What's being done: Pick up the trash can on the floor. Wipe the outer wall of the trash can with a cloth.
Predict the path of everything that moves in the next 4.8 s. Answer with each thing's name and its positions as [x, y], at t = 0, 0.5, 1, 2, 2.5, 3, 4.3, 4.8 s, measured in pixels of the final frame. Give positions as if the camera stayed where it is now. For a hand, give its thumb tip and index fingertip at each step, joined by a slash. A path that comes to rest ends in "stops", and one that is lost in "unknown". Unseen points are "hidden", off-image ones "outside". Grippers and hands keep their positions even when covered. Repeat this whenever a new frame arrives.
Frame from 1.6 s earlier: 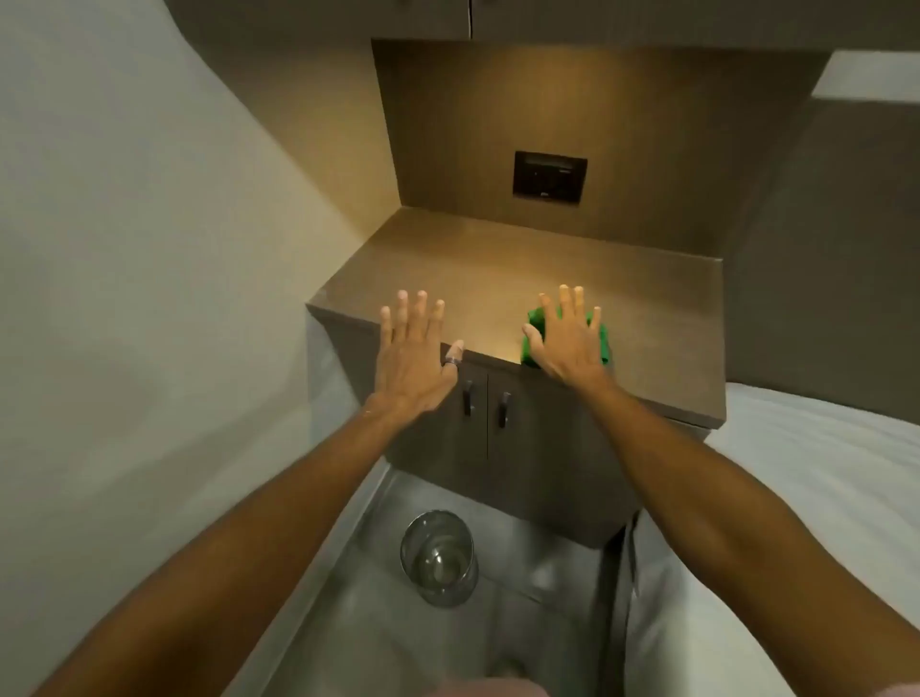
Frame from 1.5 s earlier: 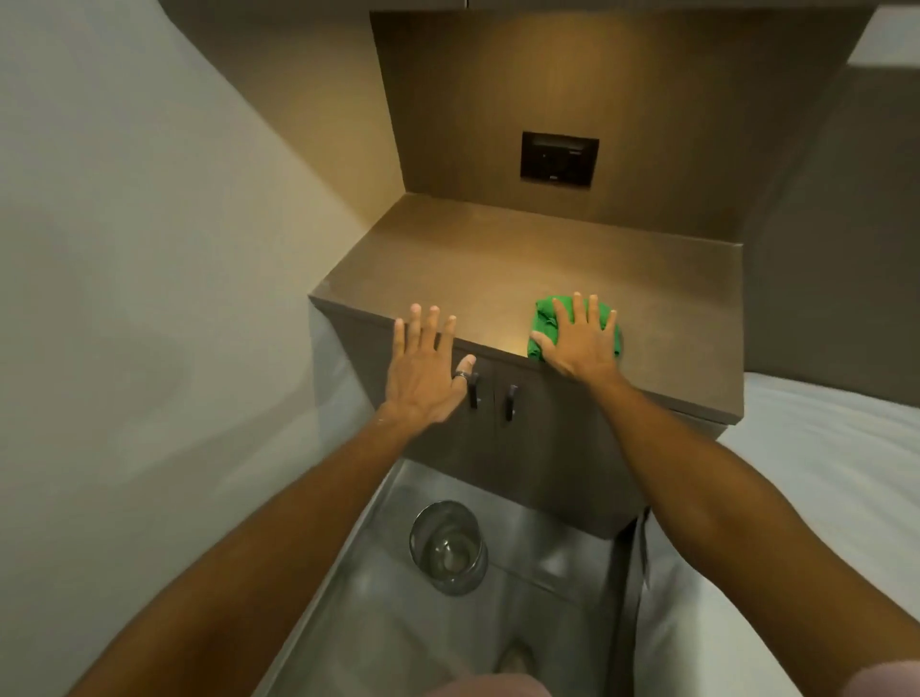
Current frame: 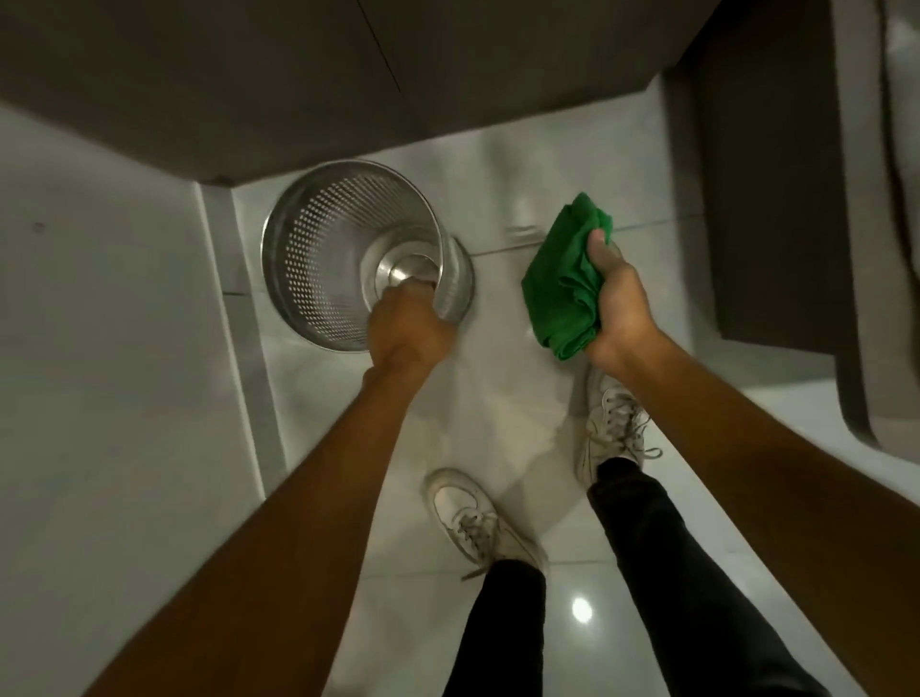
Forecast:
green cloth: [566, 277] [474, 243] [450, 230] [401, 267] [417, 243] [433, 218] [324, 320] [376, 298]
perforated metal trash can: [365, 259] [359, 270] [352, 282] [343, 279] [344, 273] [345, 266] [405, 307] [406, 322]
left hand: [444, 318]/[432, 306] [356, 332]/[335, 300] [347, 346]/[315, 318] [321, 342]/[296, 305] unknown
right hand: [589, 238]/[568, 238] [469, 234]/[480, 203] [438, 217]/[450, 200] [392, 283]/[388, 253] unknown

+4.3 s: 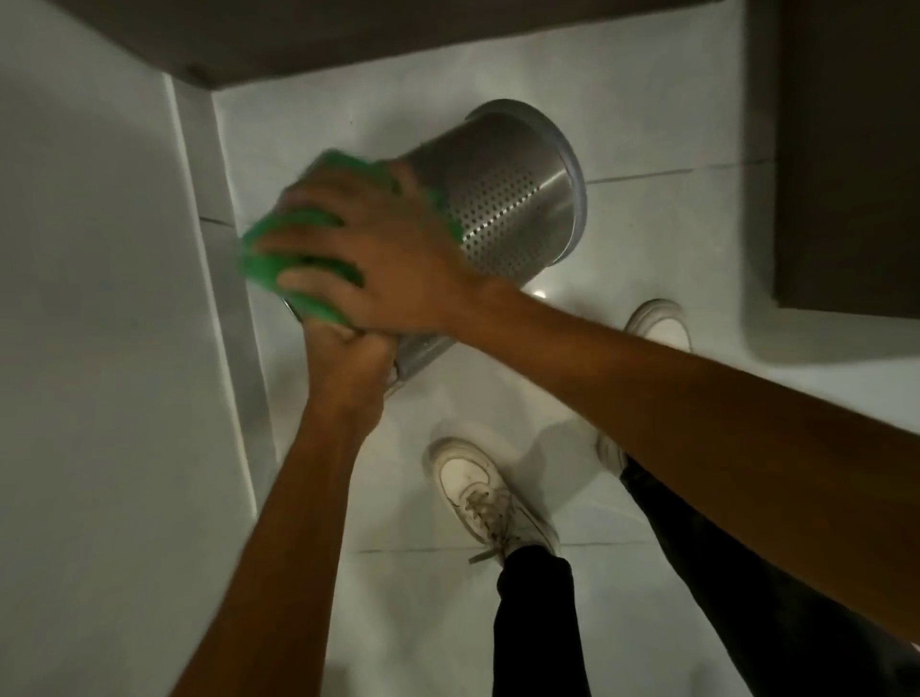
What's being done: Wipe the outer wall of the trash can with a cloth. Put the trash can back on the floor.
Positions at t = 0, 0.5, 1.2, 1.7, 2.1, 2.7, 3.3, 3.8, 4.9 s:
green cloth: [333, 234] [402, 212] [366, 220] [338, 250] [539, 242] [554, 193] [581, 196] [553, 265] hidden
perforated metal trash can: [438, 227] [438, 248] [401, 212] [412, 246] [424, 300] [416, 261] [420, 250] [341, 132] hidden
left hand: [405, 313]/[383, 267] [385, 302]/[376, 267] [414, 328]/[403, 276] [395, 354]/[382, 312] [400, 339]/[378, 308] [413, 364]/[397, 336] [407, 361]/[400, 342] [421, 270]/[418, 251] unknown
right hand: [289, 269]/[278, 240] [352, 249]/[345, 211] [347, 244]/[328, 190] [293, 281]/[277, 233] [503, 216]/[514, 189] [500, 156]/[507, 144] [574, 196]/[605, 191] [580, 230]/[540, 236] unknown

